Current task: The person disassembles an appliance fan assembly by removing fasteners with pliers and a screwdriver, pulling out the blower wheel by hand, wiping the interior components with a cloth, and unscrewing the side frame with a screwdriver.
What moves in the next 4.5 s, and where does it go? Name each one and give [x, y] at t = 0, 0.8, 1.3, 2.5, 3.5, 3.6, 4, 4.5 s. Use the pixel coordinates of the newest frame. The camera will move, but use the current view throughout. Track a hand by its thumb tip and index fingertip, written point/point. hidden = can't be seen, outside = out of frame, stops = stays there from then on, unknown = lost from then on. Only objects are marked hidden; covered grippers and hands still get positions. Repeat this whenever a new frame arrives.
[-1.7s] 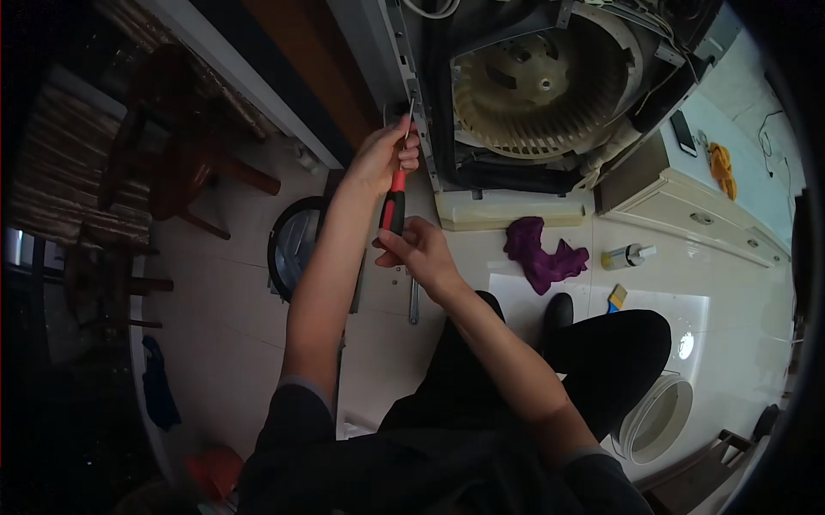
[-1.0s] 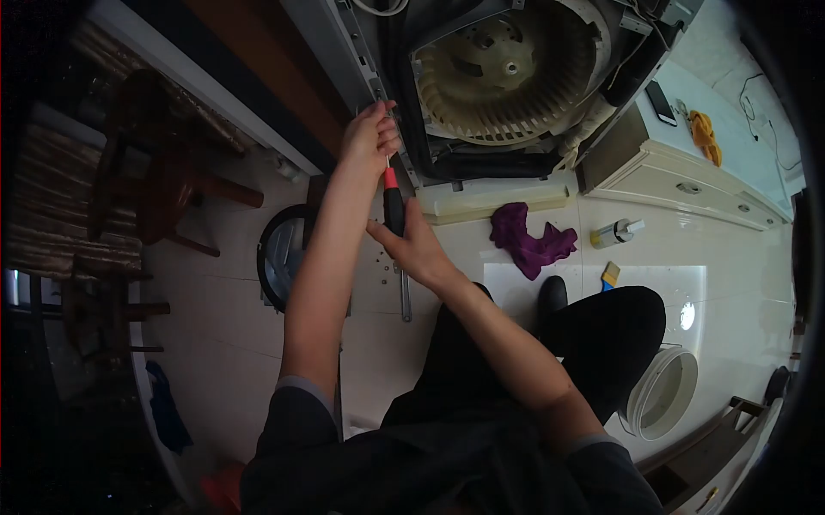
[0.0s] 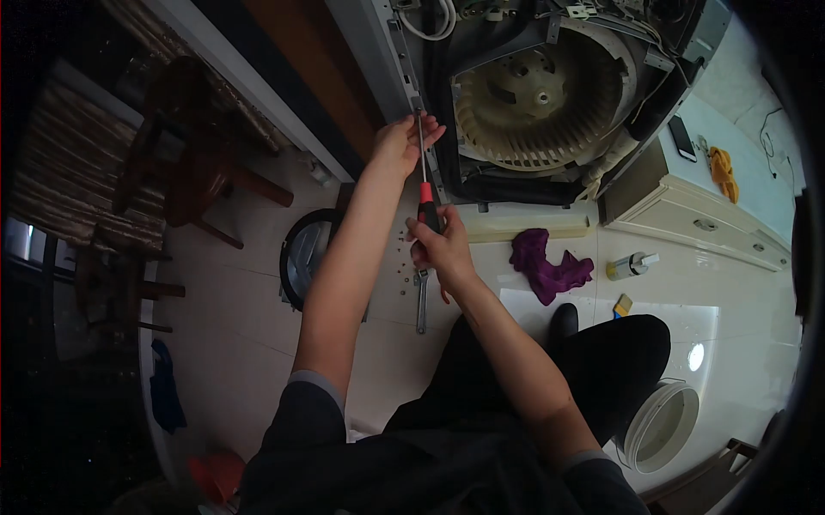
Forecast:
red and black screwdriver: [425, 188] [427, 189] [431, 190] [469, 210] [482, 234] [464, 230] [417, 162] [412, 148]
left hand: [408, 115]/[421, 115] [409, 114]/[420, 115] [412, 110]/[420, 114] [412, 111]/[426, 113] [399, 287]/[395, 292] [396, 260]/[395, 267] [397, 87]/[423, 91] [403, 72]/[428, 78]
right hand: [414, 214]/[416, 216] [419, 213]/[421, 217] [428, 216]/[428, 218] [453, 243]/[464, 236] [479, 260]/[482, 260] [476, 245]/[467, 256] [421, 181]/[418, 193] [414, 168]/[408, 182]

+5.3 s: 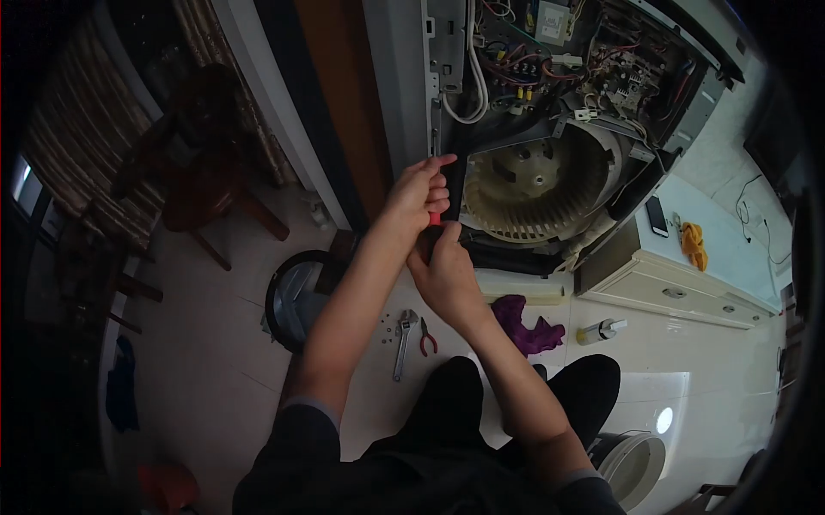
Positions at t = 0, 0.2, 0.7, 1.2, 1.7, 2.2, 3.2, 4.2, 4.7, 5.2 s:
red and black screwdriver: [434, 215] [427, 211] [440, 205] [453, 210] [418, 211] [424, 214] [435, 211] [431, 209] [435, 208] [441, 209]
left hand: [434, 159]/[449, 159] [429, 152]/[451, 151] [433, 145]/[442, 154] [445, 153]/[464, 161] [428, 159]/[447, 173] [431, 154]/[448, 164] [436, 156]/[431, 170] [436, 147]/[436, 163] [438, 148]/[433, 164] [434, 244]/[451, 254]
right hand: [419, 240]/[434, 240] [411, 248]/[413, 259] [432, 238]/[425, 253] [446, 245]/[446, 261] [393, 246]/[398, 261] [401, 245]/[408, 272] [426, 243]/[428, 249] [422, 220]/[417, 238] [419, 229]/[421, 255] [434, 226]/[445, 227]

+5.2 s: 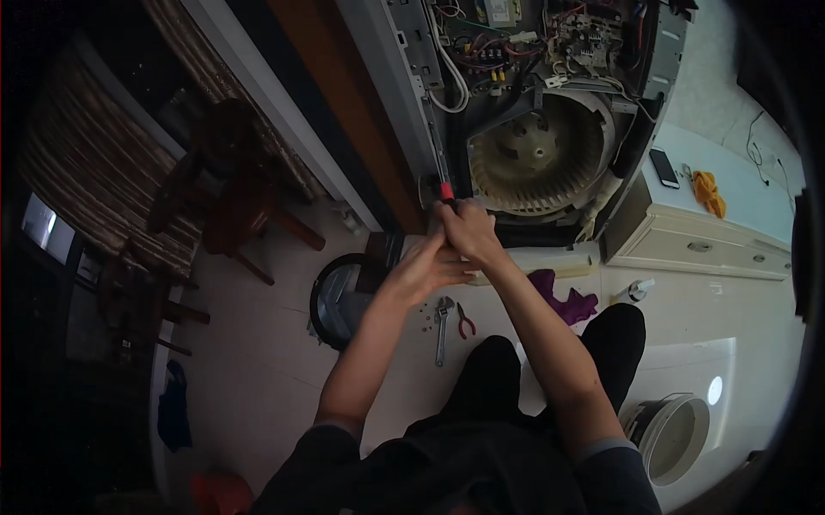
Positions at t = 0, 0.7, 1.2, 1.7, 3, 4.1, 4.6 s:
red and black screwdriver: [446, 189] [440, 191] [433, 190] [422, 195] [427, 190] [586, 270] [572, 260]
left hand: [439, 217]/[459, 225] [463, 219]/[454, 235] [438, 213]/[439, 225] [428, 230]/[410, 224] [437, 214]/[439, 215] [425, 373]/[418, 373] [452, 240]/[440, 234]
right hand: [440, 204]/[454, 205] [438, 137]/[437, 154] [431, 137]/[425, 151] [427, 138]/[421, 153] [418, 145]/[415, 154] [574, 283]/[576, 287] [564, 281]/[566, 276]

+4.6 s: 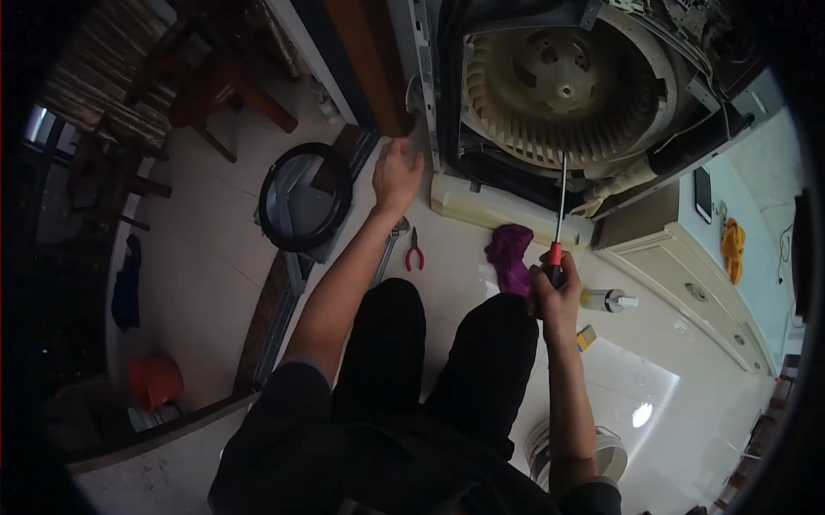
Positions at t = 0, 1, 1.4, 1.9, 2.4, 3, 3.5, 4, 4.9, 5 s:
red and black screwdriver: [557, 246] [551, 51] [553, 52] [553, 53] [550, 60] [547, 60] [549, 62] [545, 61] [404, 76] [407, 86]
left hand: [416, 158]/[403, 146] [408, 74]/[402, 74] [384, 112]/[381, 104] [356, 130]/[355, 120] [264, 300]/[262, 296] [287, 305]/[285, 300] [287, 308]/[286, 302] [272, 304]/[271, 298] [409, 6]/[430, 21] [404, 9]/[429, 20]
right hand: [536, 268]/[542, 262] [515, 35]/[516, 16] [511, 39]/[516, 24] [510, 39]/[517, 20] [513, 45]/[514, 20] [514, 45]/[513, 16] [512, 48]/[513, 18] [509, 47]/[510, 23] [394, 84]/[398, 90] [388, 92]/[394, 94]

